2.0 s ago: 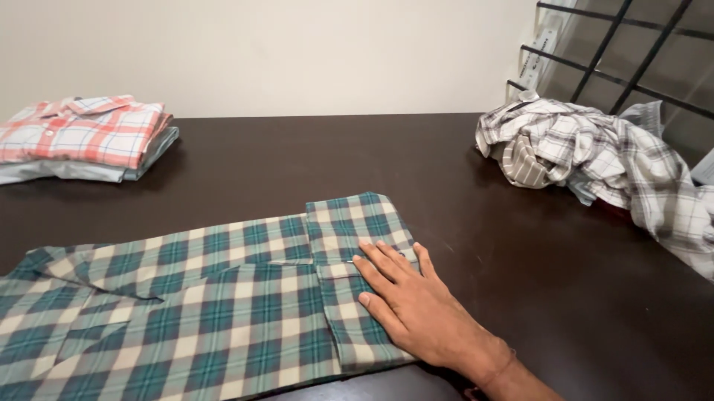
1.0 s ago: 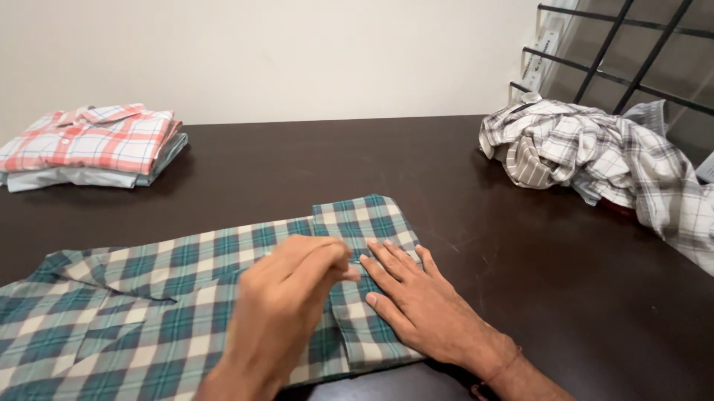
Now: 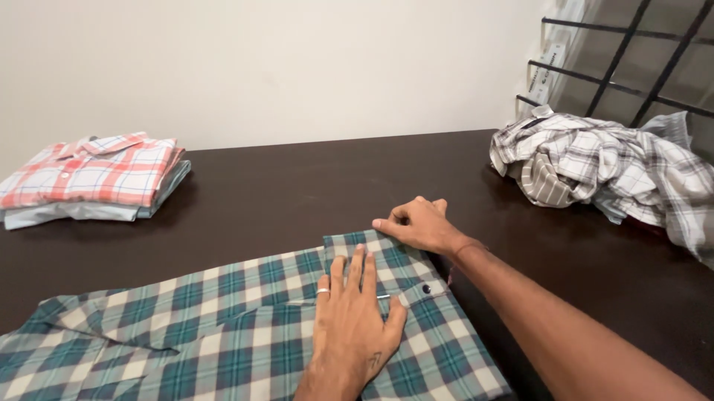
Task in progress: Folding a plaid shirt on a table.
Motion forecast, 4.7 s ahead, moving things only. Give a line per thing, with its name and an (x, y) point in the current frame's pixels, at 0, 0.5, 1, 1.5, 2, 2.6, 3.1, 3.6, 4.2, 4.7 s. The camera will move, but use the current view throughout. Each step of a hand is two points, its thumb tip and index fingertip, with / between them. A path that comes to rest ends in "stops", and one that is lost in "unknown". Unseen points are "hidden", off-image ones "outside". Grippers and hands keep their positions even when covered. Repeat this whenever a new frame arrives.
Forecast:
green plaid shirt: (245, 334) (256, 340) (249, 357) (247, 364) (241, 371) (225, 373) (219, 376) (219, 377) (233, 369) (297, 335)
left hand: (395, 299)/(364, 255) (400, 302)/(367, 253) (399, 315)/(374, 283) (376, 300)/(361, 300) (394, 355)/(392, 333) outside outside outside (328, 367)/(324, 358) (322, 328)/(311, 304)
right hand: (376, 226)/(393, 233) (378, 230)/(386, 225) (413, 240)/(413, 213) (406, 322)/(406, 277) (401, 348)/(397, 294) (382, 372)/(388, 296) (376, 381)/(387, 299) (389, 370)/(386, 302) (420, 284)/(438, 286) (457, 232)/(470, 227)

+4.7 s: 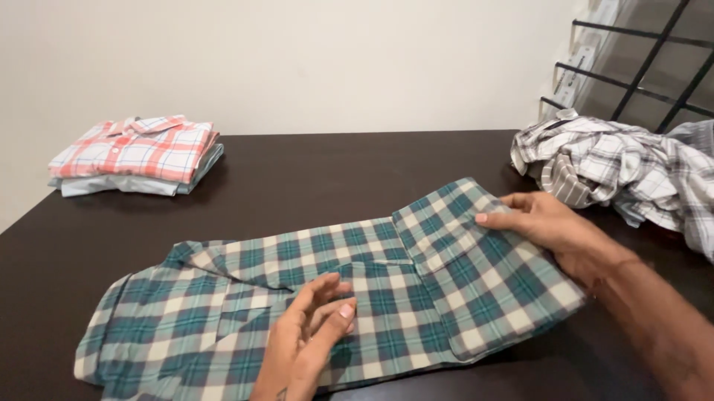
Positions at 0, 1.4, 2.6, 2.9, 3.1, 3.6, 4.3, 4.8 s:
green plaid shirt: (329, 295) (268, 317) (252, 321) (247, 323) (250, 323) (248, 322) (240, 332) (240, 332)
left hand: (346, 298)/(334, 278) (341, 268)/(337, 240) (322, 395)/(331, 372) (321, 398)/(337, 358) (328, 389)/(334, 366) (324, 390)/(316, 385) outside (277, 378)/(257, 314)
right hand: (475, 219)/(487, 217) (361, 272)/(373, 234) (325, 321)/(331, 257) (313, 303)/(320, 252) (287, 274)/(303, 237) (267, 271)/(285, 237) (278, 258)/(283, 238) (267, 324)/(271, 270)

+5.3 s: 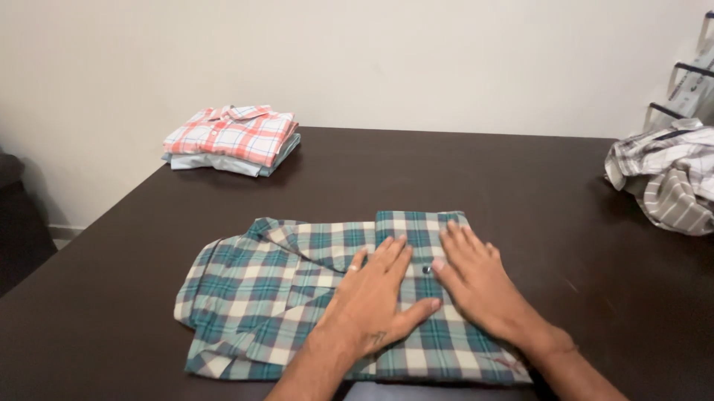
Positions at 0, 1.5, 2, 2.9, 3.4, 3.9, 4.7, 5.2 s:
green plaid shirt: (348, 297) (349, 295) (354, 297) (360, 271) (311, 276) (305, 274) (306, 272) (366, 197)
left hand: (429, 295)/(404, 241) (427, 357)/(395, 248) (432, 349)/(394, 248) (293, 225)/(307, 220) (249, 222)/(300, 234) (267, 231)/(284, 232) (256, 256)/(232, 228) (274, 237)/(264, 219)
right hand: (440, 260)/(447, 225) (451, 261)/(453, 237) (470, 250)/(506, 225) (402, 182)/(429, 177) (263, 232)/(294, 231) (314, 236)/(328, 212) (330, 236)/(365, 251) (365, 163)/(372, 164)

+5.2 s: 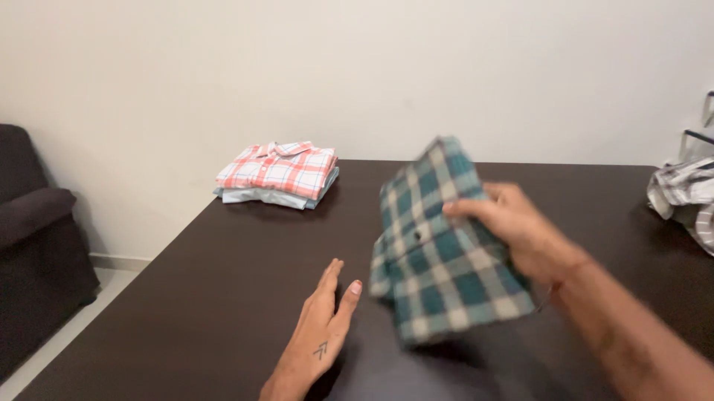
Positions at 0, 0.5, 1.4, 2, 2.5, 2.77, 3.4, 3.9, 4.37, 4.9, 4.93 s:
green plaid shirt: (446, 245) (446, 300) (432, 312) (443, 318) stops
left hand: (357, 285)/(337, 264) (368, 295)/(344, 273) (355, 301)/(346, 322) (353, 274)/(347, 280) (356, 255)/(352, 263) (338, 250)/(341, 257) (356, 249)/(353, 258) (358, 255)/(355, 261) (367, 266)/(361, 273) (363, 259)/(355, 271) (364, 260)/(355, 271)
right hand: (448, 212)/(449, 211) (432, 338)/(411, 308) (509, 299)/(519, 314) (517, 279)/(521, 289) (507, 267)/(503, 273) (515, 261)/(510, 264) (504, 260)/(501, 253) stops

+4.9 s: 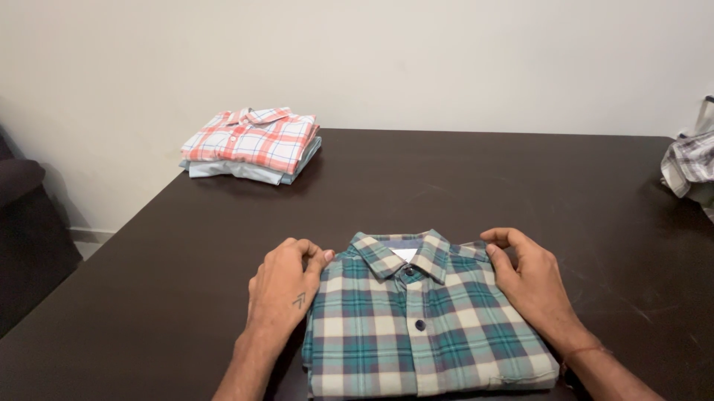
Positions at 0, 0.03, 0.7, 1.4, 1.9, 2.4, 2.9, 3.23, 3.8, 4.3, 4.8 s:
green plaid shirt: (422, 314) (422, 314) (422, 315) (422, 308) (407, 311) (400, 311) (404, 301) (420, 296) (415, 294) (419, 300) (426, 294)
left hand: (328, 249)/(319, 262) (328, 250)/(319, 263) (326, 251)/(321, 262) (344, 267)/(330, 262) (377, 305)/(352, 255) (428, 327)/(368, 262) (447, 375)/(392, 264) (428, 380)/(391, 276) (322, 354)/(352, 335) (365, 323)/(369, 320) (409, 258)/(400, 269)
right hand: (493, 251)/(487, 242) (493, 251)/(487, 242) (489, 245)/(490, 243) (466, 256)/(466, 254) (460, 272)/(465, 249) (426, 309)/(428, 257) (421, 322)/(418, 265) (427, 353)/(423, 276) (428, 371)/(409, 310) (420, 382)/(407, 339) (422, 377)/(418, 353)

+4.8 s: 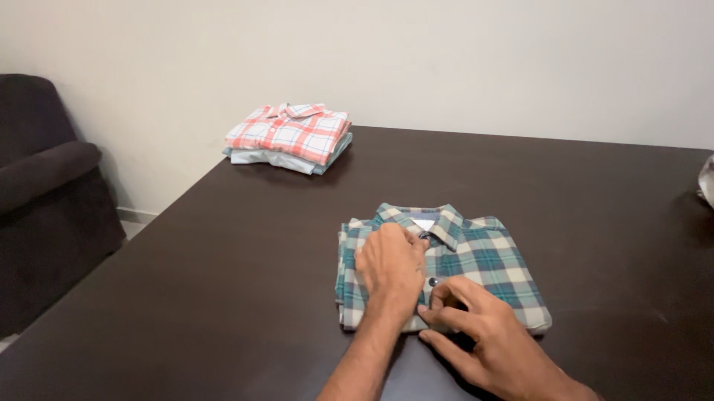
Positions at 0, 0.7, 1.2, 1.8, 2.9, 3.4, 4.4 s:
left hand: (425, 238)/(416, 249) (424, 256)/(422, 250) (431, 274)/(417, 244) (436, 281)/(420, 246) (433, 279)/(417, 239) (435, 280)/(411, 236) (415, 300)/(372, 237)
right hand: (427, 340)/(426, 320) (427, 343)/(414, 316) (434, 341)/(419, 311) (440, 329)/(447, 289) (437, 331)/(453, 273) (436, 333)/(453, 272) (455, 329)/(469, 262)

